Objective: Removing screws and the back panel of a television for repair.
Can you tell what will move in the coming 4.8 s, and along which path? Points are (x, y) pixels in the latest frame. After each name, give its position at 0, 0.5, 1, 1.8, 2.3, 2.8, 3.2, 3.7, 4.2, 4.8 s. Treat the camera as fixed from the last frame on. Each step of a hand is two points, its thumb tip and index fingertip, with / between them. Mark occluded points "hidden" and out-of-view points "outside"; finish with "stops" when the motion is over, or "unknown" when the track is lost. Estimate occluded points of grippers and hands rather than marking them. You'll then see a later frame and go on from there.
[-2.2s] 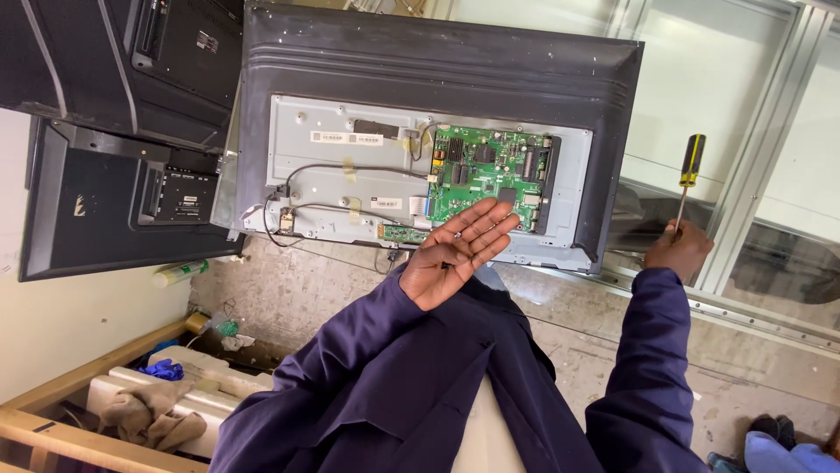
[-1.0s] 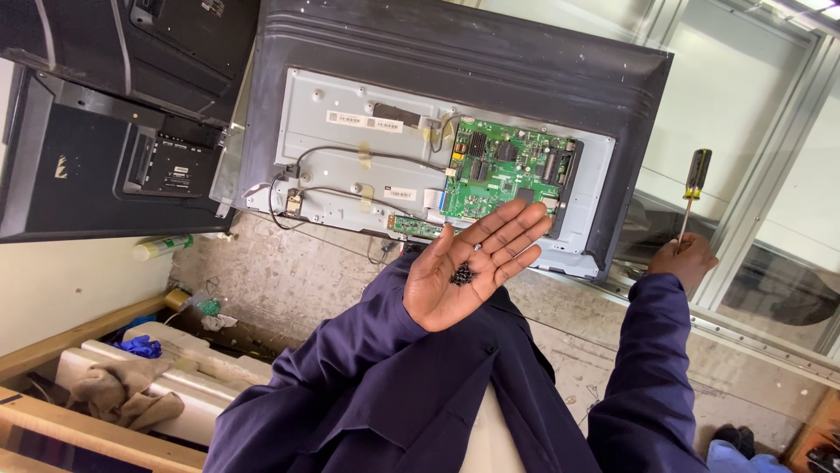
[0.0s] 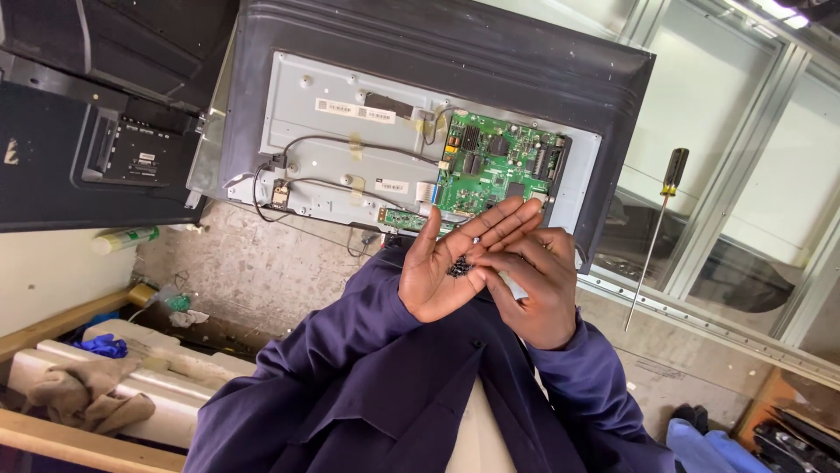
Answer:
handful of small screws: (458, 267) (435, 269) (408, 271) (402, 265) (380, 242) (277, 222) (339, 242) hidden hidden hidden
left hand: (432, 205)/(523, 197) (415, 208)/(500, 201) (382, 210)/(472, 204) (376, 204)/(465, 199) (368, 191)/(427, 189) (276, 190)/(300, 154) (339, 230)/(376, 188) (432, 271)/(448, 283) (471, 430)/(481, 444) outside
right hand: (476, 267)/(477, 254) (452, 265)/(446, 257) (421, 272)/(423, 266) (412, 264)/(413, 261) (467, 265)/(469, 265) (508, 340)/(506, 340) (496, 355)/(504, 344) (518, 326)/(515, 312) (489, 382)/(468, 366) outside

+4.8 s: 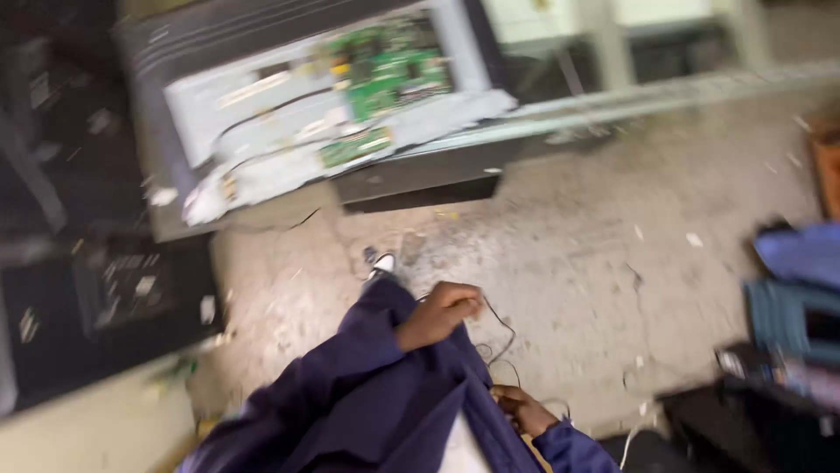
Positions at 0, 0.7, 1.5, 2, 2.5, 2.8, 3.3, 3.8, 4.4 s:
black plastic TV back cover: hidden outside outside outside outside outside outside (745, 191) outside
left hand: (482, 313)/(475, 323) (464, 309)/(455, 324) (483, 334)/(474, 348) (483, 330)/(469, 341) (488, 341)/(472, 351) (494, 349)/(478, 357) (484, 325)/(478, 340) (336, 253)/(354, 255) (114, 49)/(70, 7)
right hand: (495, 393)/(492, 395) (438, 382)/(457, 362) outside outside outside outside outside (691, 339)/(767, 322) (488, 29)/outside

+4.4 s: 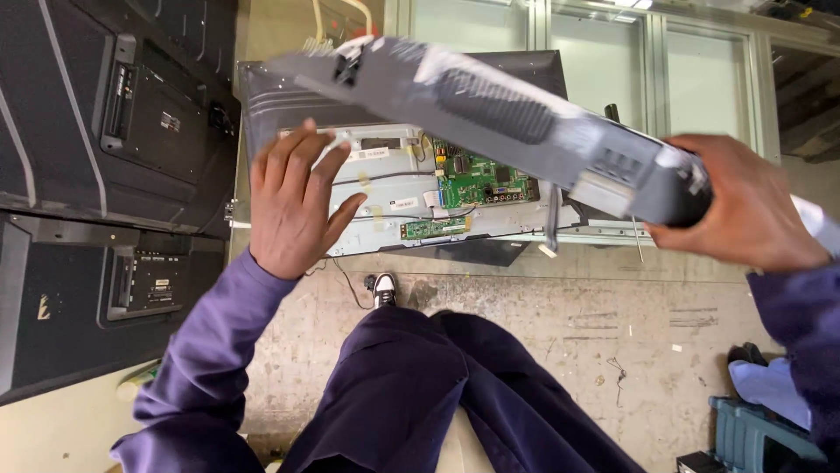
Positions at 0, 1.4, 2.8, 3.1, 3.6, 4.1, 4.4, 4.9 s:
black plastic TV back cover: (551, 131) (579, 5) (481, 63) (468, 85) (456, 109) (455, 109) (454, 106) (460, 100)
left hand: (363, 188)/(344, 151) (413, 127)/(381, 53) (428, 196)/(402, 141) (428, 204)/(403, 145) stops
right hand: (654, 235)/(679, 139) (559, 106)/(529, 44) (482, 201)/(485, 199) (480, 208)/(481, 205) (505, 221)/(507, 218) (510, 228)/(511, 224) (509, 234)/(510, 230) (509, 239)/(510, 234)

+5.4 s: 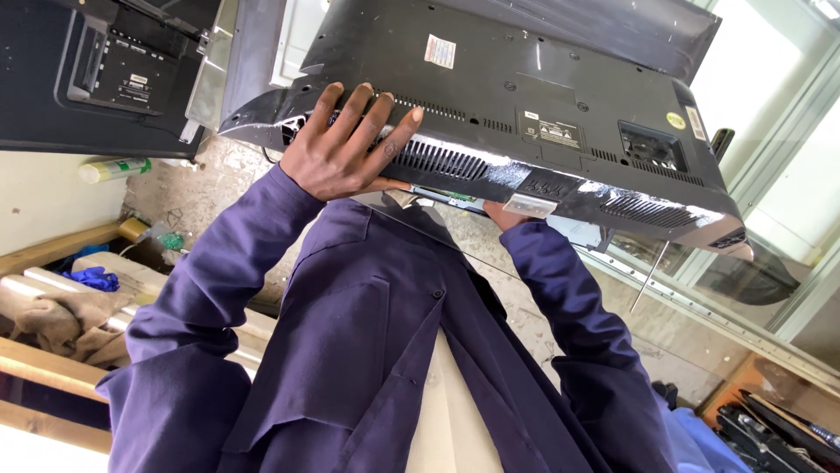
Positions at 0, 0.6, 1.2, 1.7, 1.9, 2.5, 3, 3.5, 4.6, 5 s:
black plastic TV back cover: (505, 121) (501, 124) (509, 123) (505, 125) (496, 138) (473, 133) (466, 136) (465, 133) (431, 114) (426, 116)
black power cord: (265, 155) (265, 155) (265, 155) (265, 155) (265, 155) (284, 162) (209, 128) (217, 129) (253, 136) (252, 134)
left hand: (416, 200)/(416, 111) (415, 202)/(417, 114) (412, 200)/(417, 127) (416, 203)/(409, 136) (403, 203)/(387, 149) (293, 166)/(285, 161) (208, 132)/(211, 141) (220, 133)/(221, 130) (269, 151)/(261, 144) (264, 145)/(254, 138)
right hand: (506, 240)/(512, 233) (482, 221)/(490, 214) (496, 242)/(495, 229) (564, 226)/(584, 155) (563, 224)/(578, 164) (539, 224)/(547, 190) (514, 228)/(534, 196) (488, 227)/(526, 202) (455, 220)/(501, 190) (454, 222)/(499, 191)

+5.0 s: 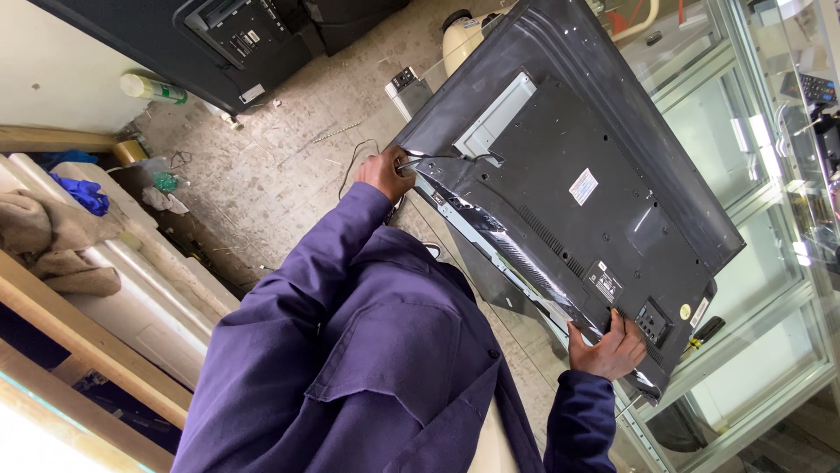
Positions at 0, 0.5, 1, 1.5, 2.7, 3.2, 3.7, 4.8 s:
black plastic TV back cover: (574, 229) (566, 227) (557, 221) (556, 215) (551, 204) (549, 199) (549, 197) (546, 192)
black power cord: (404, 163) (402, 153) (407, 124) (408, 129) (421, 146) stops
left hand: (414, 178)/(405, 168) (405, 160)/(403, 150) (411, 131)/(411, 126) (412, 130)/(413, 130) (417, 178)/(423, 141) (415, 176)/(423, 142) (414, 172)/(422, 138) (415, 167)/(425, 134)
right hand: (565, 321)/(612, 313) (556, 316)/(605, 309) (545, 310)/(585, 303) (531, 303)/(569, 295) (540, 304)/(567, 298) stops

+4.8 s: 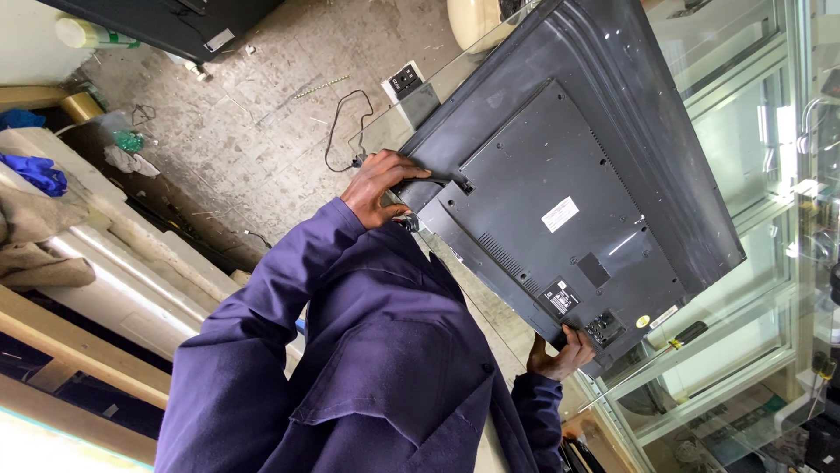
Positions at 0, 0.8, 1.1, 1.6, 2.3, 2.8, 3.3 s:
black power cord: (427, 177) (423, 179) (420, 177) (417, 176) (419, 174) (420, 172) (429, 158)
left hand: (416, 217)/(429, 175) (419, 211)/(426, 175) (415, 210)/(423, 175) (414, 212)/(422, 173) (421, 214)/(425, 172) (420, 176)/(427, 168) (433, 158)/(426, 154)

